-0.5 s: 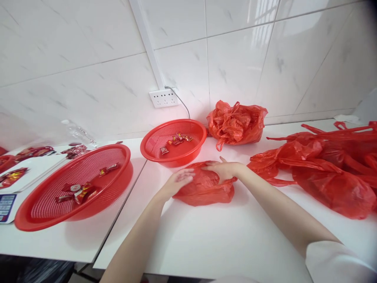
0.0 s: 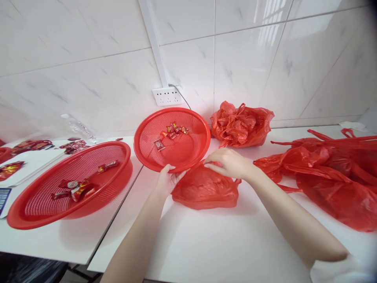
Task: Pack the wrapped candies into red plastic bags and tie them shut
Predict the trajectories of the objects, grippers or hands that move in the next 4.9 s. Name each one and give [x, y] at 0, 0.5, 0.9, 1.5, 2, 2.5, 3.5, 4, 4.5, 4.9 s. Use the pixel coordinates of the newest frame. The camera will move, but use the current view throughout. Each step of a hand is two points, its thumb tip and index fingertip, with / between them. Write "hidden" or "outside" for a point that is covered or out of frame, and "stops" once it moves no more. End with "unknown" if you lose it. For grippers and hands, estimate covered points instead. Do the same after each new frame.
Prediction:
red plastic colander basket: [173, 141] [175, 127] [183, 122] [175, 124] [174, 120] [184, 126] [173, 125] [170, 124] [187, 120] [186, 125]
bunch of wrapped candies: [173, 132] [186, 161] [188, 163] [183, 162] [186, 161] [190, 164] [205, 192] stops
left hand: [176, 166]/[179, 160] [178, 173]/[182, 167] [182, 175]/[183, 168] [180, 174]/[184, 168] [181, 174]/[186, 167] [184, 177]/[189, 172] [177, 173]/[179, 172] [177, 172]/[181, 168] [184, 177]/[188, 169] [183, 176]/[186, 169]
right hand: [209, 166]/[205, 167] [202, 170]/[197, 167] [203, 173]/[198, 159] [204, 168]/[197, 162] [201, 169]/[193, 167] [200, 171]/[195, 156] [209, 171]/[204, 174] [209, 171]/[202, 173] [204, 165]/[198, 159] [209, 167]/[197, 164]

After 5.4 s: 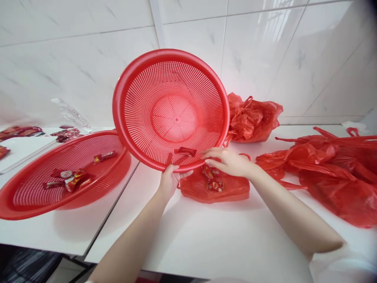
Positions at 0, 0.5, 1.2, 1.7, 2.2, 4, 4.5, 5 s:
red plastic colander basket: [171, 112] [204, 115] [191, 109] [175, 111] [183, 112] outside [52, 184] [52, 184]
left hand: [180, 165]/[183, 161] [191, 174]/[194, 160] [189, 172]/[191, 157] [178, 165]/[179, 159] [178, 167]/[182, 157] [176, 164]/[175, 149] [174, 164]/[174, 151] [190, 175]/[181, 180]
right hand: [207, 161]/[199, 161] [206, 161]/[197, 157] [205, 159]/[198, 152] [209, 163]/[199, 164] [222, 148]/[219, 138] [98, 206]/[109, 185] [103, 204]/[107, 170] [206, 167]/[183, 146]

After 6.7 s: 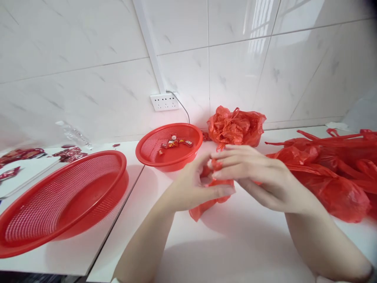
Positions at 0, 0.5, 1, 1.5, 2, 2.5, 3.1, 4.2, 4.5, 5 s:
red plastic bag: [210, 193] [209, 188] [207, 190] [206, 188] [209, 179] [211, 191] [219, 158] hidden hidden hidden
left hand: [231, 188]/[228, 172] [205, 146]/[216, 154] [205, 152]/[206, 173] [200, 147]/[211, 146] [200, 172]/[210, 172] [206, 158]/[217, 148] [181, 148]/[176, 162] [168, 152]/[172, 153] [174, 159]/[176, 156] [175, 158]/[177, 157]
right hand: [239, 177]/[218, 182] [227, 151]/[224, 145] [213, 159]/[208, 146] [233, 152]/[233, 148] [213, 161]/[205, 147] [219, 144]/[219, 151] [270, 115]/[262, 135] unknown

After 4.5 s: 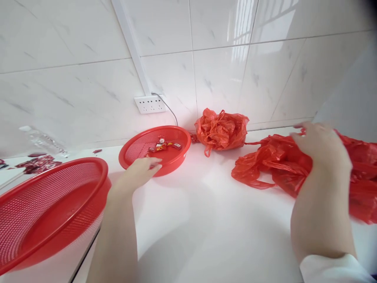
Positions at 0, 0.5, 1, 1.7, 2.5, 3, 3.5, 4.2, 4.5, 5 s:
red plastic colander basket: [155, 150] [155, 150] [155, 150] [155, 150] [155, 150] [155, 150] [155, 150] [155, 150] [156, 152] [154, 138]
red plastic bag: hidden [219, 126] [193, 163] [196, 172] [205, 187] [202, 186] [197, 194] [189, 193] [188, 194] [186, 195]
bunch of wrapped candies: [163, 145] [163, 145] [163, 145] [163, 145] [163, 145] [163, 145] [163, 145] [163, 145] [161, 147] [163, 132]
left hand: [160, 165]/[163, 161] [160, 164]/[163, 161] [197, 168]/[192, 152] [179, 179]/[168, 189] [208, 187]/[205, 196] [198, 184]/[193, 184] unknown
right hand: [285, 135]/[285, 132] [226, 138]/[224, 134] [207, 157]/[204, 134] [235, 150]/[225, 150] [219, 174]/[214, 173] [214, 180]/[209, 173] [204, 188]/[204, 183] [204, 177]/[203, 179] [202, 177]/[203, 181] [201, 169]/[200, 173]

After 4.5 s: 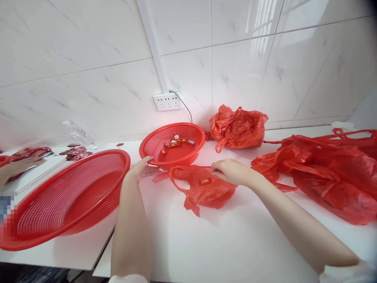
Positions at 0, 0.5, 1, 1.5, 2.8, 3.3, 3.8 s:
red plastic colander basket: [173, 146] [172, 132] [194, 128] [198, 122] [208, 122] [198, 121] [188, 119]
bunch of wrapped candies: [176, 142] [179, 127] [207, 148] [209, 147] [213, 151] [205, 148] [199, 145]
left hand: [157, 157]/[155, 161] [152, 154]/[154, 150] [164, 152]/[166, 146] [167, 148]/[168, 143] [172, 142]/[172, 143] unknown
right hand: [217, 172]/[217, 177] [216, 165]/[215, 168] [209, 169]/[206, 157] [210, 172]/[205, 162] [209, 170]/[204, 168] [210, 174]/[203, 174] [215, 157]/[208, 155]

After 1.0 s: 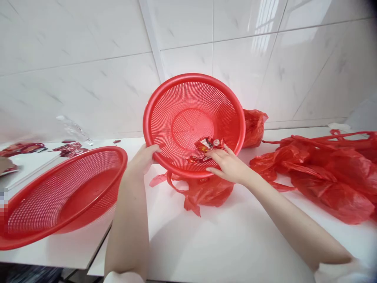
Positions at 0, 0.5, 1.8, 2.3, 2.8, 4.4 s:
red plastic colander basket: [194, 126] [198, 120] [209, 120] [198, 118] [188, 117] [185, 117]
bunch of wrapped candies: [207, 147] [209, 146] [213, 149] [205, 146] [198, 144] [191, 144]
left hand: [162, 150]/[165, 144] [165, 146]/[167, 140] [170, 140]/[171, 141] unknown
right hand: [208, 168]/[205, 156] [209, 171]/[204, 161] [208, 168]/[202, 167] [209, 173]/[201, 172] [214, 156]/[207, 153] [209, 169]/[210, 170]

